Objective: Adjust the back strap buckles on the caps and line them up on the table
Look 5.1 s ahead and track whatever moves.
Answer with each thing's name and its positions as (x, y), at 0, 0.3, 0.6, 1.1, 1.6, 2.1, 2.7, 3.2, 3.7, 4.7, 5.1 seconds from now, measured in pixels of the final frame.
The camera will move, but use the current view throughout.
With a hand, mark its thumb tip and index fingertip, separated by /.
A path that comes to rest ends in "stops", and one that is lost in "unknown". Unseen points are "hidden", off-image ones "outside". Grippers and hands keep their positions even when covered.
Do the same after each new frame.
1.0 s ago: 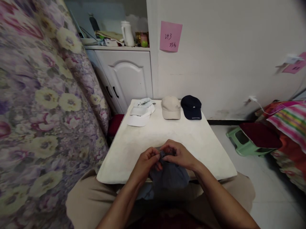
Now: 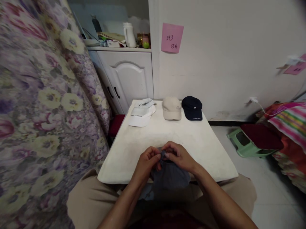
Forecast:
gray baseball cap: (170, 174) (170, 173) (170, 173) (170, 173) (171, 172) (171, 172) (169, 171) (168, 173) (166, 173) (166, 163) (163, 164)
left hand: (162, 155)/(159, 155) (162, 155)/(159, 154) (162, 155)/(161, 154) (164, 159)/(162, 155) (164, 160)/(161, 155) (162, 160)/(160, 155) (159, 158)/(157, 154) (165, 168)/(165, 165) (162, 166)/(166, 168) (169, 160)/(162, 162) (169, 162)/(162, 163)
right hand: (165, 155)/(163, 152) (165, 154)/(163, 151) (165, 151)/(163, 149) (164, 155)/(163, 152) (165, 155)/(165, 154) (166, 154)/(168, 156) (175, 142)/(176, 145) (177, 137)/(177, 135) (171, 142)/(165, 145) (176, 147)/(176, 145) (175, 149)/(175, 146)

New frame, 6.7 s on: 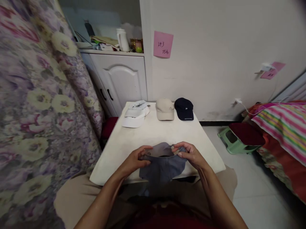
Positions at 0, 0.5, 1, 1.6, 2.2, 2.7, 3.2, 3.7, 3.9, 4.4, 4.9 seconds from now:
left hand: (151, 162)/(153, 151) (152, 161)/(155, 155) (152, 161)/(155, 155) (153, 159)/(156, 161) (154, 158)/(158, 160) (155, 159)/(157, 164) (155, 156)/(158, 160) (153, 154)/(156, 159) (152, 149)/(154, 153) (154, 152)/(156, 155) (152, 153)/(154, 154)
right hand: (178, 154)/(175, 147) (177, 154)/(174, 146) (179, 160)/(174, 152) (179, 148)/(175, 144) (163, 157)/(160, 151) (159, 161)/(155, 155) (160, 158)/(158, 155) (165, 148)/(162, 141) (168, 147)/(165, 142) (162, 149)/(163, 152) (158, 150)/(160, 154)

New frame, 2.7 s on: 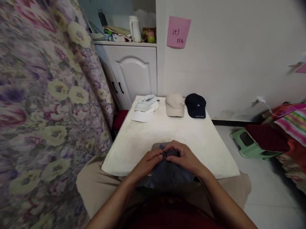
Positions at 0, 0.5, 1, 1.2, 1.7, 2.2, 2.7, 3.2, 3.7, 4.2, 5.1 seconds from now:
left hand: (164, 156)/(165, 162) (164, 153)/(166, 158) (163, 151)/(165, 156) (161, 146)/(164, 151) (163, 149)/(165, 152) (162, 150)/(163, 151) (162, 150)/(162, 151) (163, 150)/(163, 151) (164, 151)/(164, 152) (165, 153)/(165, 153) (164, 147)/(166, 153)
right hand: (168, 158)/(164, 152) (169, 156)/(167, 152) (176, 146)/(173, 139) (179, 146)/(175, 140) (173, 147)/(173, 150) (168, 148)/(169, 152) (167, 150)/(168, 153) (168, 151)/(170, 155) (168, 153)/(168, 155) (168, 154)/(170, 153) (166, 156)/(166, 151)

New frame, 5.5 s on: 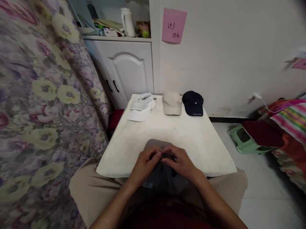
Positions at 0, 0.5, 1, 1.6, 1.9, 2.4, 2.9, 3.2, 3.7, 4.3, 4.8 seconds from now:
gray baseball cap: (164, 169) (162, 170) (163, 169) (165, 168) (169, 169) (170, 169) (169, 171) (169, 171) (167, 165) (164, 167) (164, 167)
left hand: (162, 152)/(162, 159) (160, 154)/(158, 161) (161, 155)/(157, 161) (160, 153)/(155, 159) (165, 156)/(160, 162) (166, 156)/(162, 161) (166, 160)/(164, 162) (165, 163)/(166, 156) (164, 153)/(164, 155) (163, 159)/(164, 161) (165, 158)/(163, 160)
right hand: (162, 160)/(161, 154) (163, 160)/(163, 154) (165, 160)/(164, 154) (174, 163)/(173, 155) (175, 169)/(171, 156) (172, 163)/(169, 154) (169, 162)/(167, 160) (171, 158)/(171, 156) (173, 154)/(174, 153) (168, 154)/(168, 154) (166, 156)/(167, 156)

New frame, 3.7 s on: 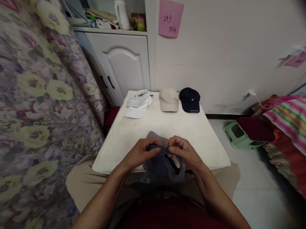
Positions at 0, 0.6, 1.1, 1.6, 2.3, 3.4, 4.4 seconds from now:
right hand: (168, 150)/(170, 148) (164, 150)/(164, 150) (161, 151)/(163, 152) (164, 153)/(165, 155) (163, 153)/(162, 153) (161, 151)/(160, 151) (164, 152)/(164, 155)

